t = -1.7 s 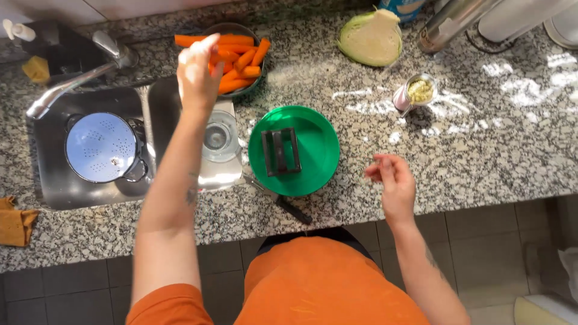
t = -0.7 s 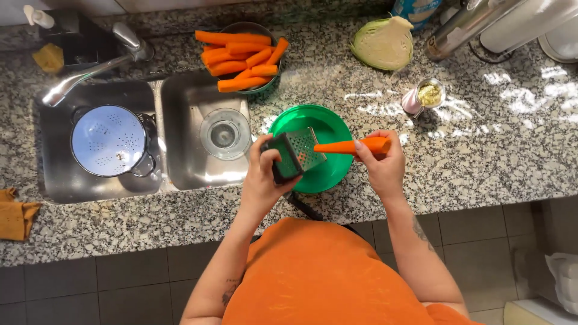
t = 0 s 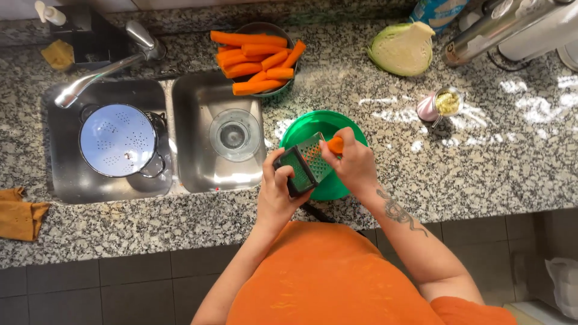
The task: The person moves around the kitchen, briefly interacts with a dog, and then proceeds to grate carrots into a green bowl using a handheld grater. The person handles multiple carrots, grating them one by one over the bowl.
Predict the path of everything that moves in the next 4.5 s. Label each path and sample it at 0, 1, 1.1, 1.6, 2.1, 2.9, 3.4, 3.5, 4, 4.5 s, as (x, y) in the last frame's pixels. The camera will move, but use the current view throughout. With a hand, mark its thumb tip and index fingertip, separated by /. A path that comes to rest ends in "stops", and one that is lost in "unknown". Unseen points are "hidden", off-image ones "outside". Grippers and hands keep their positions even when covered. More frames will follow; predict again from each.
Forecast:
box grater with black handle: (303, 166) (301, 162) (300, 156) (301, 159) (304, 160) (302, 140) stops
long peeled carrot: (332, 146) (328, 148) (325, 142) (330, 161) (338, 149) (331, 123) (330, 126) (333, 114) stops
left hand: (310, 187)/(290, 176) (310, 180)/(291, 171) (310, 178)/(291, 169) (313, 180)/(293, 165) (313, 180)/(294, 170) (314, 161)/(295, 150) (315, 155)/(297, 141) stops
right hand: (319, 147)/(337, 141) (314, 144)/(334, 137) (314, 146)/(332, 138) (321, 157)/(335, 151) (326, 149)/(342, 143) (319, 125)/(336, 119) (321, 122)/(337, 115) (319, 116)/(336, 109) (342, 98)/(346, 103) (316, 102)/(325, 114)

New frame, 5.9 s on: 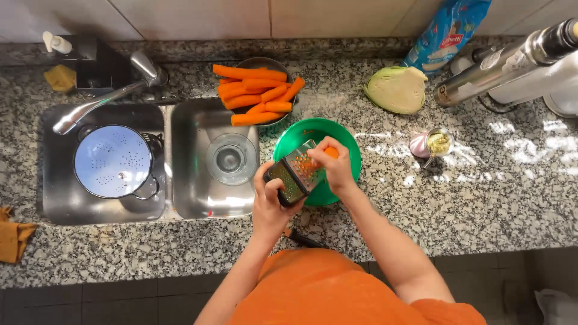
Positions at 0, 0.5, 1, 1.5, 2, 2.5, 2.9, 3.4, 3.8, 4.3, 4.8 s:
long peeled carrot: (327, 155) (323, 170) (324, 157) (327, 152) (317, 154) (315, 161) (320, 149) (320, 154) (320, 162) (329, 160) (311, 166)
right hand: (310, 155)/(320, 161) (306, 165)/(318, 170) (308, 156)/(321, 162) (312, 149)/(322, 155) (305, 161)/(318, 162) (299, 161)/(314, 162) (305, 152)/(317, 152) (307, 162)/(318, 161) (310, 164)/(322, 164) (316, 149)/(328, 156) (305, 154)/(314, 157)

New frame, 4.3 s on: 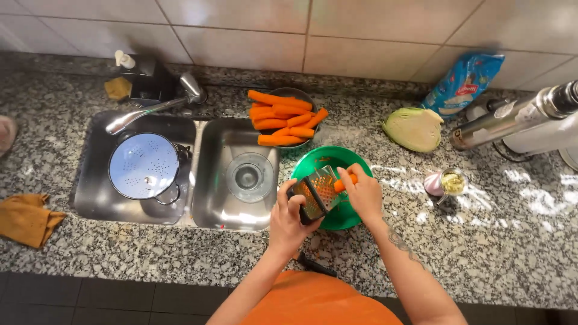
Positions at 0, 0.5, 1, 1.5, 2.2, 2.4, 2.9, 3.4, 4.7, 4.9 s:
long peeled carrot: (346, 182) (328, 186) (324, 184) (324, 181) (330, 175) (329, 175) (320, 186) (317, 195) (318, 174) (318, 175)
right hand: (335, 170)/(345, 179) (324, 174)/(332, 178) (330, 169)/(334, 176) (327, 166)/(332, 171) (331, 167)/(335, 171) (331, 170)/(334, 169) (324, 175)/(325, 172) (325, 177)/(326, 175) (322, 170)/(322, 167) (318, 166)/(327, 164)

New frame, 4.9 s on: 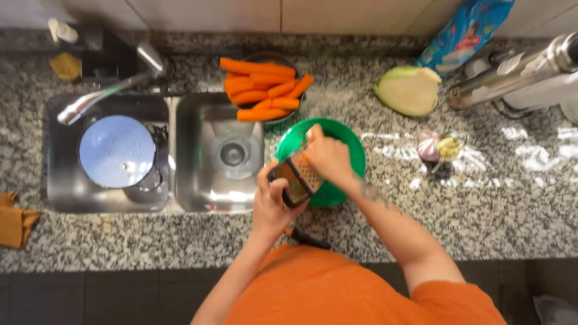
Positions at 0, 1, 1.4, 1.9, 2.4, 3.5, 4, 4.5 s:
long peeled carrot: (307, 153) (312, 156) (301, 165) (318, 158) hidden hidden hidden hidden
right hand: (306, 144)/(315, 140) (315, 157)/(319, 151) (306, 156)/(315, 164) (319, 151)/(328, 166) (317, 157)/(325, 169) (316, 150)/(325, 167) stops

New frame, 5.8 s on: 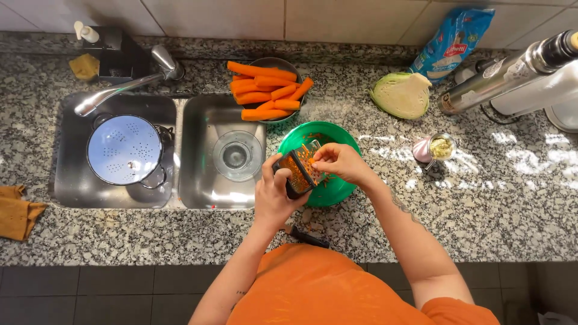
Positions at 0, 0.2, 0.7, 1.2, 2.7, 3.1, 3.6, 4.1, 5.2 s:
long peeled carrot: (316, 165) (315, 161) (332, 125) (351, 85) stops
short peeled carrot: (287, 105) (287, 105) (287, 105) (325, 114) (319, 163) (324, 151) (319, 144) (312, 156) (310, 165)
right hand: (315, 168)/(315, 160) (311, 171)/(314, 162) (304, 104)/(305, 94) (312, 122)/(318, 96) (312, 150)/(322, 156) (315, 145)/(324, 150) (310, 144)/(320, 149) (302, 145)/(312, 149) (317, 145)/(322, 144)

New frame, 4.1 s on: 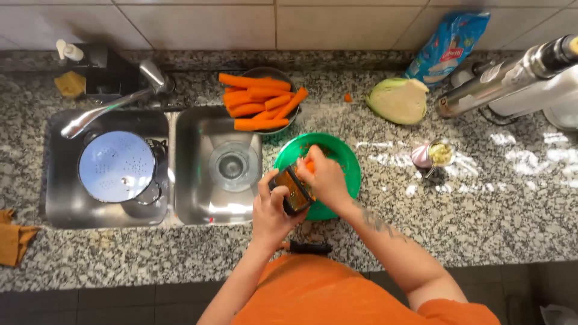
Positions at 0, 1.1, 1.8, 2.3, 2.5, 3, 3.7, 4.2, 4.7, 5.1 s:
short peeled carrot: (309, 168) (307, 176) (320, 163) (316, 159) (304, 165) (303, 170) (297, 171) (309, 169) (316, 166) hidden
right hand: (298, 157)/(309, 160) (313, 156)/(318, 154) (318, 155)/(322, 150) (312, 153)/(317, 148) (307, 157)/(311, 152) (303, 157)/(309, 153) (300, 161)/(311, 174) (311, 164)/(321, 172) (313, 160)/(324, 175) (304, 161)/(314, 176)

